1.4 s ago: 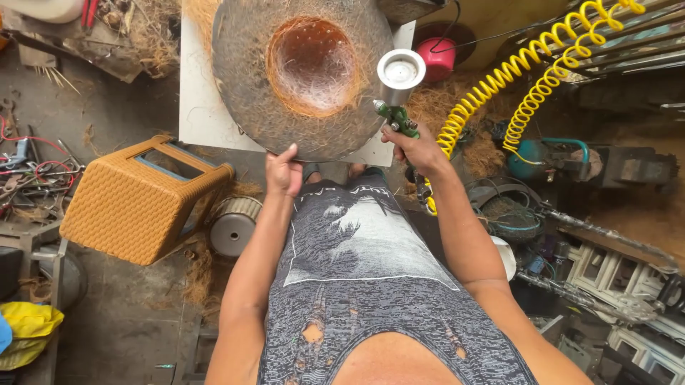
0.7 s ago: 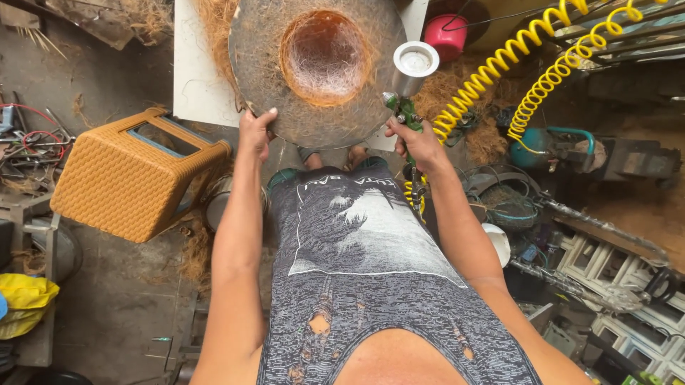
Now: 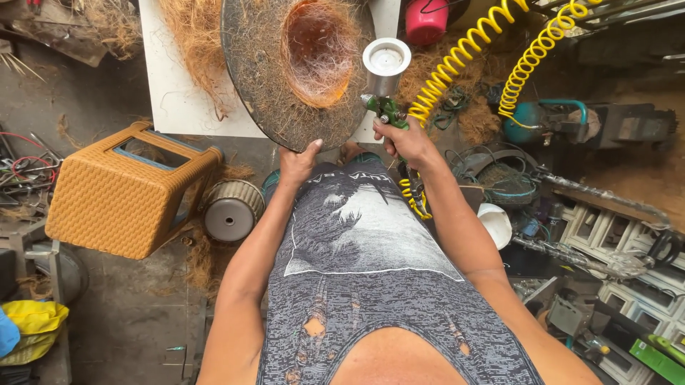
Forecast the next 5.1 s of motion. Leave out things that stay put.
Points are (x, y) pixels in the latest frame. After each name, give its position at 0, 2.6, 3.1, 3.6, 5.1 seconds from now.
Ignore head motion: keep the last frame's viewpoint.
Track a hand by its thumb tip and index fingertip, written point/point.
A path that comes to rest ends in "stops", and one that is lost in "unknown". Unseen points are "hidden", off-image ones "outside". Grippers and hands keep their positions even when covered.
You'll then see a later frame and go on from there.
round gray mold with fiber-lined orange pot: (312, 56) (312, 68) (316, 64) (323, 59) (327, 60)
black hair dryer: hidden outside outside outside (388, 15)
left hand: (319, 156)/(307, 146) (312, 140)/(283, 151) (312, 134)/(284, 148) (306, 129)/(266, 131) (308, 104)/(282, 83)

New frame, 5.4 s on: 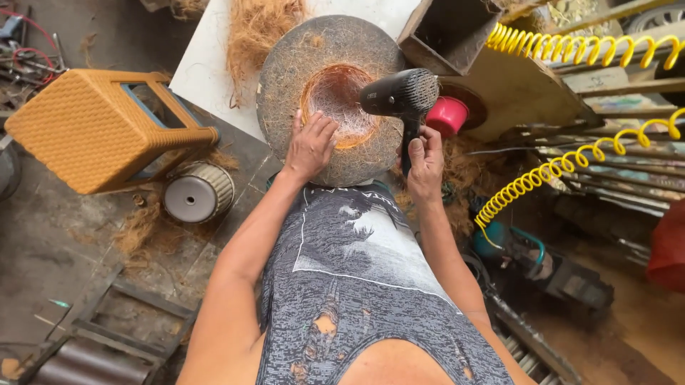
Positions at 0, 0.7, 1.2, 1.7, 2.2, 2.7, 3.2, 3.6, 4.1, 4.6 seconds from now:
black hair dryer: (405, 98) (387, 113) (380, 111) (368, 108) (390, 91) (364, 101) (358, 105) (352, 111) (389, 100) (356, 95)
left hand: (335, 142)/(337, 126) (339, 156)/(340, 138) (333, 156)/(333, 140) (332, 156)/(333, 141) (334, 151)/(338, 133) (338, 155)/(344, 135) (335, 154)/(343, 129) (335, 149)/(341, 132) (332, 141)/(336, 121) (325, 150)/(325, 132)
right hand: (419, 139)/(416, 132) (397, 148)/(397, 143) (393, 143)/(393, 139) (381, 141)/(382, 137) (397, 128)/(398, 124) (371, 139)/(377, 129) (370, 144)/(373, 135) (372, 143)/(371, 137) (399, 137)/(401, 131) (369, 133)/(372, 124)

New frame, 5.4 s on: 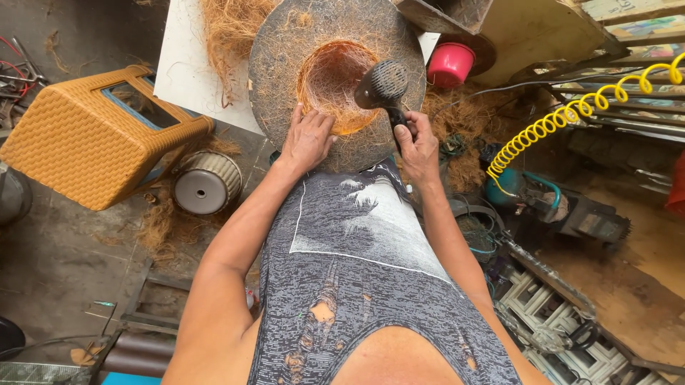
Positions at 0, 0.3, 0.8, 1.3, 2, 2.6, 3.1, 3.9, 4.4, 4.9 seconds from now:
black hair dryer: (384, 88) (365, 89) (392, 69) (371, 97) (389, 72) (354, 88) (380, 89) (379, 70) (351, 93) (390, 75)
right hand: (399, 125)/(402, 118) (381, 126)/(384, 118) (402, 110)/(405, 102) (388, 132)/(390, 125) (399, 112)/(403, 103) (372, 125)/(374, 116) (396, 124)/(398, 117) (391, 108)/(394, 102) (370, 128)/(373, 119) (402, 114)/(403, 107)

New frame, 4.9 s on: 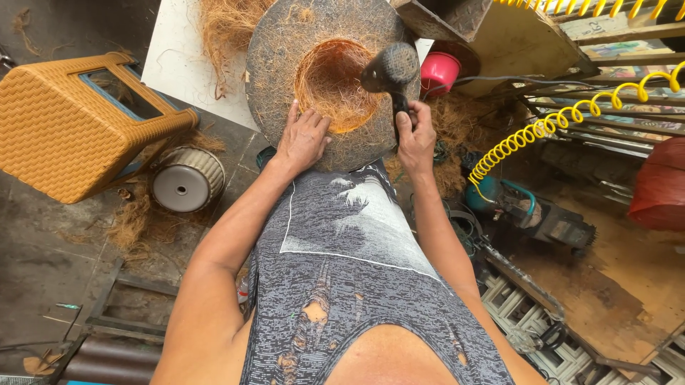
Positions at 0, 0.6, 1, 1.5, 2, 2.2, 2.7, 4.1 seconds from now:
black hair dryer: (393, 73) (405, 49) outside (468, 10) (453, 18) (479, 10) hidden hidden
left hand: (331, 141)/(329, 122) (332, 141)/(331, 121) (339, 127)/(338, 105) (357, 113)/(349, 98) (338, 72)/(345, 74) (332, 67)/(339, 68) (320, 66)/(328, 68) (328, 69)/(328, 80)
right hand: (402, 112)/(404, 106) (415, 96)/(416, 80) (492, 10)/outside outside (459, 11)/(472, 7) (444, 28)/(450, 21) (348, 78)/(341, 73) (316, 111)/(320, 103)

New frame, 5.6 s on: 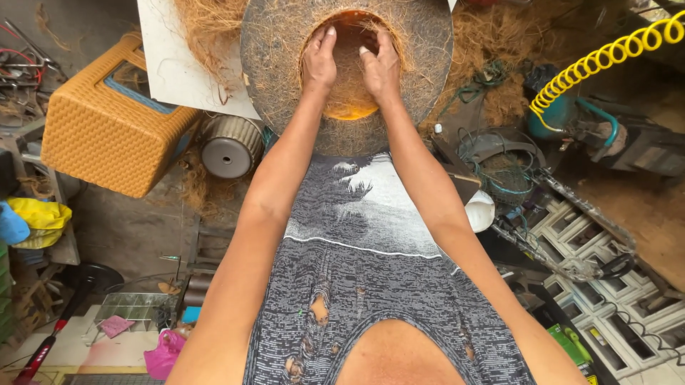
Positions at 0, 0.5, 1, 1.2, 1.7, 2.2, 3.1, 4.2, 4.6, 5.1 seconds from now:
left hand: (333, 32)/(331, 29) (333, 42)/(336, 43) (346, 55)/(345, 52) (344, 55)/(347, 59) (330, 41)/(336, 45) (329, 36)/(323, 31) (340, 46)/(348, 52) (335, 48)/(346, 54) (341, 40)/(341, 34) (328, 27)/(339, 25)
right hand: (363, 52)/(367, 30) (357, 62)/(354, 49) (321, 115)/(335, 91) (340, 106)/(355, 80) (358, 71)/(356, 57) (368, 59)/(377, 35) (328, 106)/(334, 86) (365, 69)/(359, 59) (366, 49)/(369, 35) (361, 42)/(368, 24)

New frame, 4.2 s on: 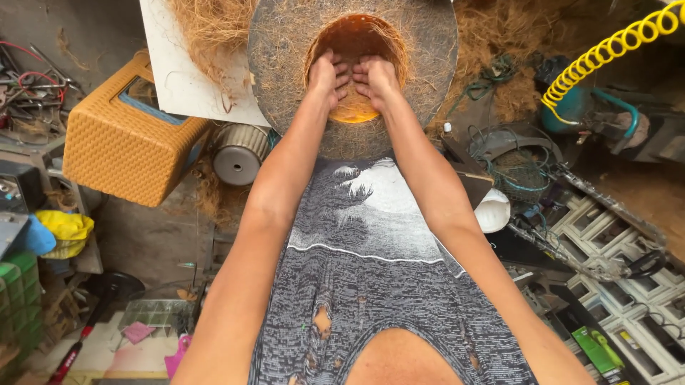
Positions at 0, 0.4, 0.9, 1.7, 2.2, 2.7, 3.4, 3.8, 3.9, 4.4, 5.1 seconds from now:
left hand: (335, 45)/(346, 51) (341, 37)/(341, 30) (326, 24)/(338, 22) (340, 111)/(334, 84) (339, 112)/(324, 95) (364, 100)/(356, 89) (344, 29)/(339, 35) (339, 39)/(358, 52) (336, 38)/(356, 49) (340, 40)/(354, 51) (354, 39)/(361, 55)
right hand: (365, 64)/(360, 55) (365, 44)/(369, 30) (360, 38)/(367, 19) (330, 115)/(343, 86) (338, 122)/(360, 88) (352, 119)/(362, 74) (365, 51)/(367, 34) (366, 53)/(359, 43) (364, 55)/(360, 45) (321, 109)/(335, 89) (364, 67)/(361, 62)

